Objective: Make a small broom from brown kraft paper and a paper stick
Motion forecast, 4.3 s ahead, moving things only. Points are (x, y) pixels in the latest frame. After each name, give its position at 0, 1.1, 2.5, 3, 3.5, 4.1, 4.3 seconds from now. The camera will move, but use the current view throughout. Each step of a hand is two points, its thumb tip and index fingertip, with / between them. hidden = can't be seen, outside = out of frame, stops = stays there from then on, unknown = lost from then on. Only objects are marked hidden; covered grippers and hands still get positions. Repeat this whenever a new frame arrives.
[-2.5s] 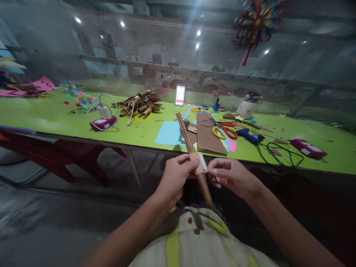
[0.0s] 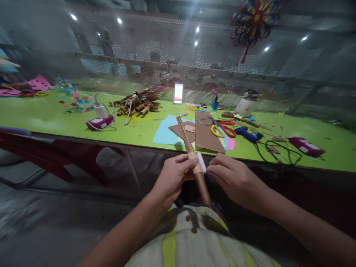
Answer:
brown kraft paper broom: (195, 162) (192, 160) (190, 145) (190, 143) (188, 116) (187, 108) (185, 108)
scissors with red and yellow handles: (221, 129) (221, 129) (221, 129) (221, 129) (221, 129) (220, 124) (225, 116)
thin tape roll ring: (206, 121) (206, 121) (206, 121) (206, 121) (206, 121) (206, 121) (218, 90)
white tape backing strip: (202, 162) (199, 160) (200, 146) (198, 145) (194, 116) (191, 109) (189, 108)
yellow string: hidden (195, 196) (216, 192) (214, 189) (200, 151) (193, 138) (192, 136)
left hand: (201, 160)/(200, 160) (198, 160)/(199, 159) (198, 146)/(198, 143) (196, 144)/(196, 141) (194, 117)/(193, 117) (191, 108)/(191, 108) (190, 107)/(189, 107)

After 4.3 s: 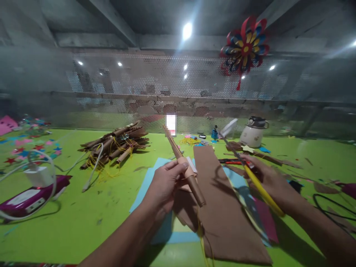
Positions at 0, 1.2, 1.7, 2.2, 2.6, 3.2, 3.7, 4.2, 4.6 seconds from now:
brown kraft paper broom: (185, 165) (190, 170) (195, 165) (188, 162) (173, 157) (153, 153) (169, 128) (178, 165) (178, 167)
scissors with red and yellow handles: (250, 169) hidden (266, 194) (254, 185) (249, 187) (276, 183) (268, 192) (239, 198) (239, 199)
thin tape roll ring: (229, 128) hidden (204, 171) (197, 163) (178, 177) (162, 169) (178, 148) (174, 149) (174, 149)
white tape backing strip: (191, 165) (197, 170) (203, 167) (198, 166) (181, 157) (160, 150) (172, 156) (184, 161) (184, 163)
yellow string: (206, 245) (216, 237) (218, 244) (214, 242) (207, 238) (170, 193) (186, 202) (205, 213) (204, 215)
left hand: (192, 165)/(191, 163) (196, 170)/(196, 167) (201, 167)/(203, 163) (198, 166)/(198, 161) (181, 160)/(181, 156) (155, 154)/(158, 147) (173, 130)/(174, 129) (182, 162)/(182, 162) (182, 165)/(181, 165)

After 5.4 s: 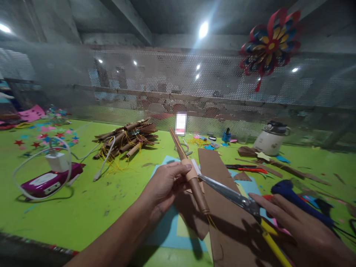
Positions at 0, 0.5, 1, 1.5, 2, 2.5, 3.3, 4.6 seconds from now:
brown kraft paper broom: (190, 171) (189, 173) (194, 165) (204, 177) (201, 176) (203, 181) (201, 187) (200, 190)
scissors with red and yellow handles: (260, 215) (261, 216) (254, 201) (273, 211) stops
white tape backing strip: (196, 168) (195, 169) (204, 167) (213, 177) (210, 176) (211, 179) (210, 188) (209, 187)
yellow string: (211, 222) (212, 226) (226, 255) (231, 257) (231, 254) (234, 263) outside outside
left hand: (193, 168)/(193, 166) (191, 170)/(190, 169) (201, 167)/(204, 162) (211, 178)/(213, 172) (207, 175)/(210, 172) (209, 179)/(208, 177) (209, 189)/(207, 185) (206, 193)/(208, 189)
right hand: (270, 219)/(251, 198) (273, 227)/(256, 201) (253, 194)/(249, 189) (217, 190)/(220, 200) (219, 197)/(216, 192) (214, 194)/(216, 201) (217, 208)/(218, 213) (215, 199)/(214, 208)

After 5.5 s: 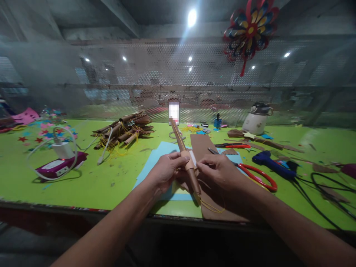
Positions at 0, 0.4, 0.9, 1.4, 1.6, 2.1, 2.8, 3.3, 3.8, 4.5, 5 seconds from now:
left hand: (192, 160)/(192, 159) (191, 161)/(192, 160) (190, 162)/(190, 161) (192, 164)/(191, 163) (191, 164)/(191, 163) (192, 164)/(190, 164) (192, 164)/(187, 165) (192, 163)/(188, 165) (191, 162)/(189, 163) stops

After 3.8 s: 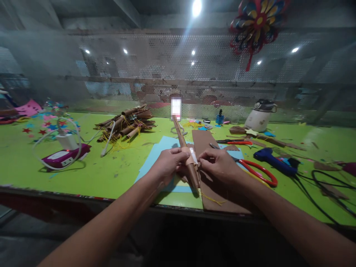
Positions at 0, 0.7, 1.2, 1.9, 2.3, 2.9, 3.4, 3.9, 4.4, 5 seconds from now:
brown kraft paper broom: (187, 156) (187, 154) (187, 155) (186, 155) (188, 156) (187, 156) (189, 148) (181, 138) (176, 136) (171, 138)
white tape backing strip: (194, 156) (193, 154) (193, 154) (193, 154) (195, 156) (196, 152) (248, 131) hidden hidden hidden
yellow string: (213, 200) (211, 196) (211, 197) (211, 199) (212, 200) (213, 203) (218, 202) (209, 189) hidden hidden
left hand: (192, 156)/(190, 157) (191, 156)/(190, 157) (193, 156)/(191, 155) (191, 157)/(190, 158) (193, 159)/(190, 160) (194, 158)/(192, 157) (196, 152)/(197, 149) (189, 144)/(191, 139) (186, 141)/(187, 135) (181, 142)/(179, 137)
right hand: (201, 162)/(199, 166) (200, 162)/(200, 167) (199, 161)/(198, 167) (203, 157)/(202, 163) (205, 154)/(205, 160) (205, 150)/(207, 157) (244, 132)/(238, 130) (201, 144)/(198, 152) (188, 154)/(191, 168) (186, 156)/(189, 164)

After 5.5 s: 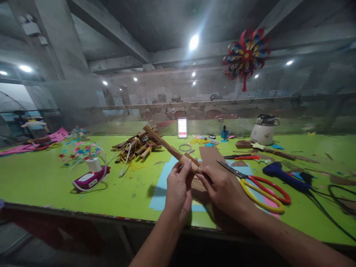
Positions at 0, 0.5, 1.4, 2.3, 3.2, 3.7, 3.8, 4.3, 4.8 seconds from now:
brown kraft paper broom: (181, 158) (179, 161) (174, 165) (183, 159) (190, 152) (154, 141) (147, 139) (152, 147) (174, 154)
yellow string: hidden hidden hidden hidden (208, 196) (187, 182) (192, 181) (228, 155) hidden
left hand: (193, 162)/(190, 157) (190, 166)/(190, 163) (190, 171)/(187, 167) (195, 162)/(193, 163) (202, 161)/(202, 163) unknown
right hand: (201, 176)/(200, 181) (199, 180)/(197, 184) (199, 184)/(204, 195) (197, 177)/(201, 189) (200, 173)/(197, 185) (203, 172)/(197, 169) (206, 167)/(201, 164) (230, 153)/(223, 148) (234, 175)/(217, 165)

